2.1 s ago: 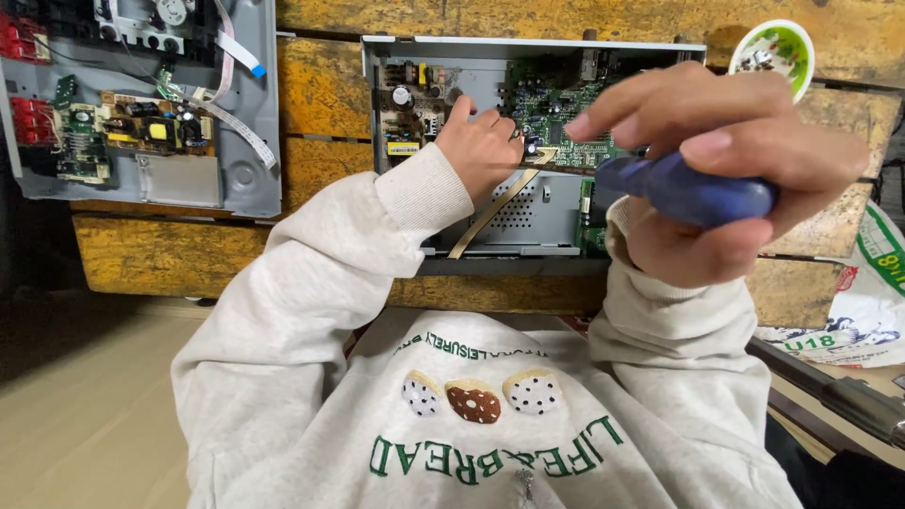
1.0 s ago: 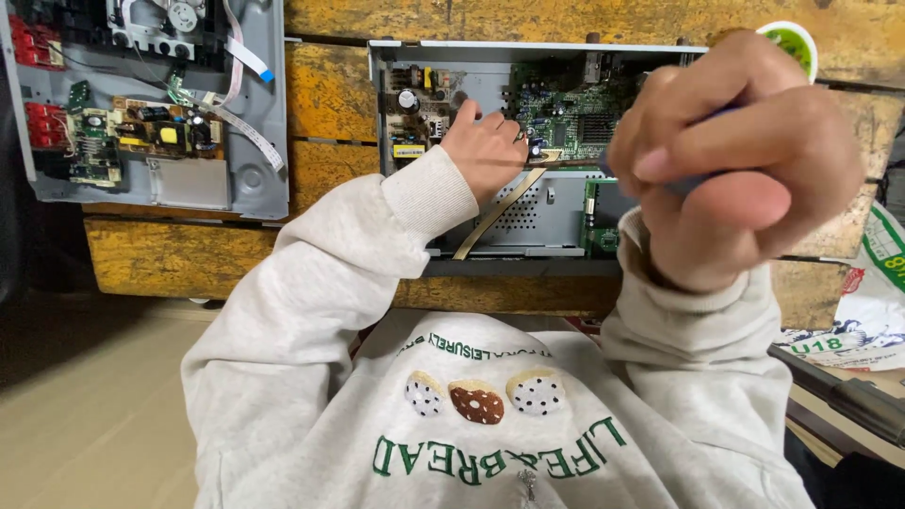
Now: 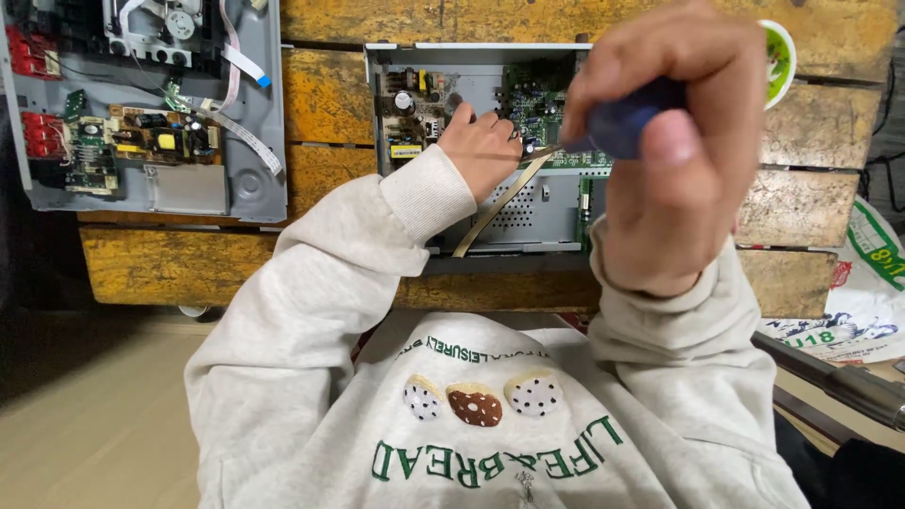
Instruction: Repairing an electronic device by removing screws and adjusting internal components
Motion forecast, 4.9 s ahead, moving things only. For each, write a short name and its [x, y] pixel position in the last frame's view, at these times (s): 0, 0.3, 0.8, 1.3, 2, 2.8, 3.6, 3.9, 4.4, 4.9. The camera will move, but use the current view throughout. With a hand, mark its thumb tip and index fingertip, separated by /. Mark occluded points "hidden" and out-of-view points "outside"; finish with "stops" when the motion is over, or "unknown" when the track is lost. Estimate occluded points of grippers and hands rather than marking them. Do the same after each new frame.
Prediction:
blue-handled screwdriver: [617, 127] [610, 136] [671, 112] [663, 170] [674, 159] [647, 174] [688, 232] [895, 301] outside outside
left hand: [491, 158]/[500, 155] [492, 157]/[501, 155] [491, 156]/[498, 157] [503, 156]/[518, 132] [497, 155]/[500, 152] [493, 173]/[503, 153] [494, 152]/[499, 149] [497, 162]/[499, 147] [587, 139]/[579, 143] [724, 86]/[732, 66]
right hand: [671, 116]/[626, 78] [570, 175]/[622, 69] [734, 137]/[668, 39] [572, 163]/[641, 139] [644, 174]/[693, 130] [613, 186]/[627, 147] [654, 197]/[647, 177] outside outside outside

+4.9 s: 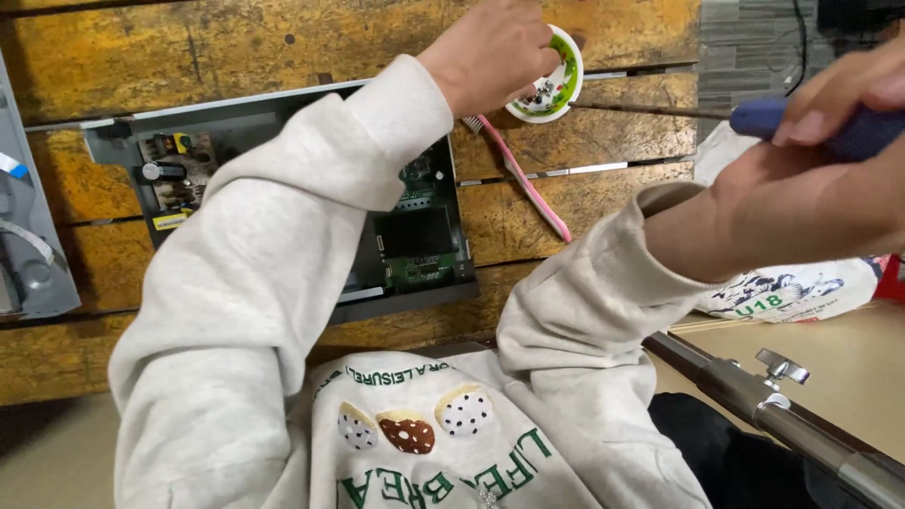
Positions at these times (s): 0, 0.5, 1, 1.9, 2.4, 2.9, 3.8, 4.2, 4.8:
blue-handled screwdriver: [766, 119] [758, 72] [781, 92] [764, 112] hidden hidden outside [895, 129] [877, 140]
left hand: [533, 84]/[535, 63] [557, 69]/[557, 56] [549, 89]/[550, 61] [411, 160]/[404, 156] [448, 174]/[430, 185] [444, 173]/[432, 184] [451, 172]/[444, 180] [444, 180]/[444, 183] [437, 183]/[445, 179]
right hand: outside/[868, 109] [880, 29]/[830, 68] outside/[846, 106] [868, 121]/[827, 157] unknown

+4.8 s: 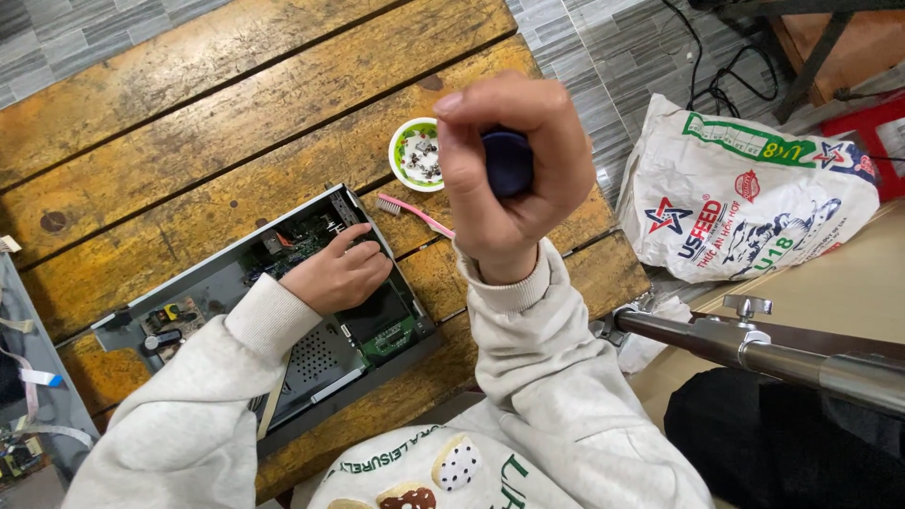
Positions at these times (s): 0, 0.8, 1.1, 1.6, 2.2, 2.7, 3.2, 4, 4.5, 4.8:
blue-handled screwdriver: [505, 161] [497, 173] [485, 179] stops
right hand: [455, 116]/[454, 116] [442, 122]/[447, 127] [429, 136]/[431, 134] [427, 133]/[425, 131] [432, 127]/[434, 133] stops

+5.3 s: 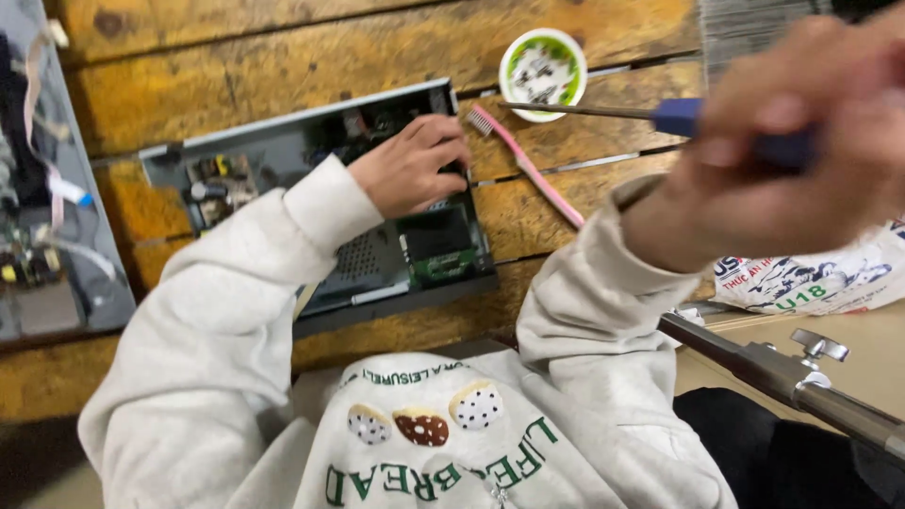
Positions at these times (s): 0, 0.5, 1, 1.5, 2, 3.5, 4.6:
blue-handled screwdriver: [684, 117] [628, 180] [598, 126] [594, 125] [575, 127] [520, 116] [509, 119]
left hand: [457, 178]/[456, 185] [449, 202]/[460, 164] [444, 219]/[469, 158] stops
right hand: [855, 95]/[846, 82] [778, 192]/[747, 193] [625, 124]/[612, 134] [605, 134]/[597, 119] [555, 142]/[550, 106] [455, 126]/[531, 45] [524, 64]/[514, 47]

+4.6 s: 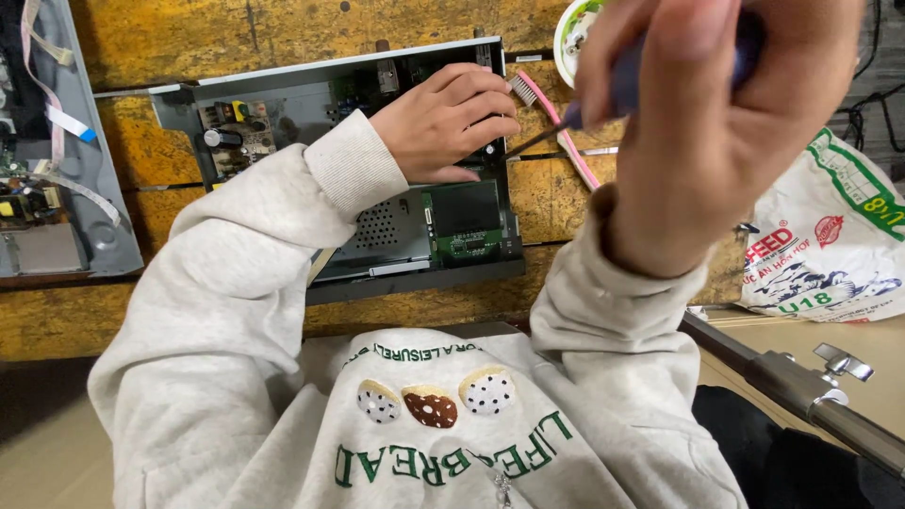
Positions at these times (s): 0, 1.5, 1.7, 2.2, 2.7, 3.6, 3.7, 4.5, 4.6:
blue-handled screwdriver: [625, 85] [648, 128] [653, 160] [735, 170] [711, 181] [637, 122] [685, 85] [673, 197] [714, 236]
left hand: [476, 186]/[512, 124] [481, 184]/[511, 124] [489, 179]/[493, 156] [483, 183]/[466, 179] [495, 144]/[490, 142] [436, 182]/[451, 185] [433, 180]/[445, 186] [429, 172]/[436, 170] [435, 177]/[435, 181]
right hand: [663, 12]/outside [555, 116]/[585, 120] [815, 147]/[790, 156] [885, 205]/[890, 224] [839, 229]/[853, 230] [529, 106]/[589, 112] [598, 40]/[640, 48] [862, 239]/[805, 268] [634, 196]/[653, 227]

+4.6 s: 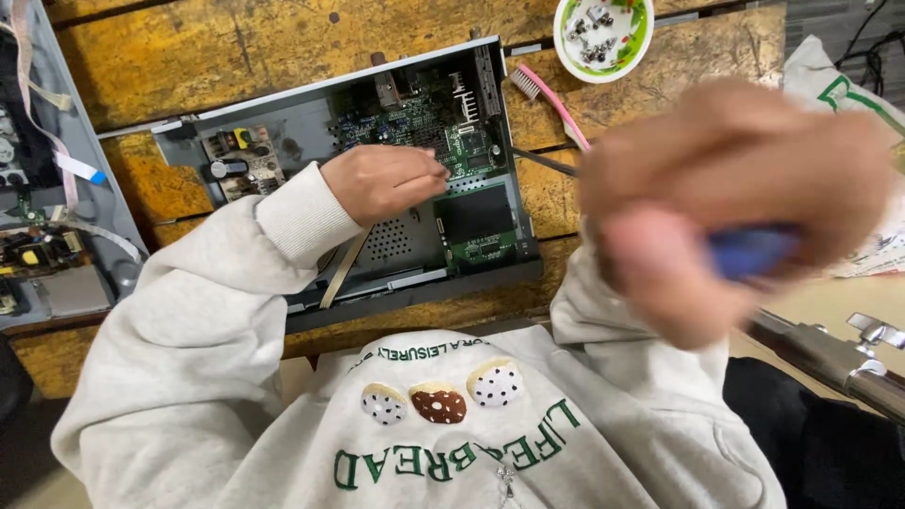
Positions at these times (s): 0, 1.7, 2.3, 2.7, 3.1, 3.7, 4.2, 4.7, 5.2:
blue-handled screwdriver: [738, 249] [637, 139] [574, 276] [646, 165] [675, 151] [636, 214] [799, 337] [672, 203] [566, 193]
left hand: [439, 180]/[440, 184] [413, 188]/[417, 198] [427, 190]/[420, 199] [419, 194]/[421, 200] [409, 195]/[419, 201] [510, 154]/[484, 161] [521, 147]/[508, 152] [391, 151]/[396, 137] [365, 258]/[348, 241]
right hand: [650, 214]/[672, 237] [537, 99]/[642, 154] [471, 293]/[518, 289] [523, 171]/[582, 184] [554, 128]/[632, 188] [729, 315]/[770, 305] [678, 317]/[713, 307] [785, 291]/[871, 269] [571, 217]/[705, 215]

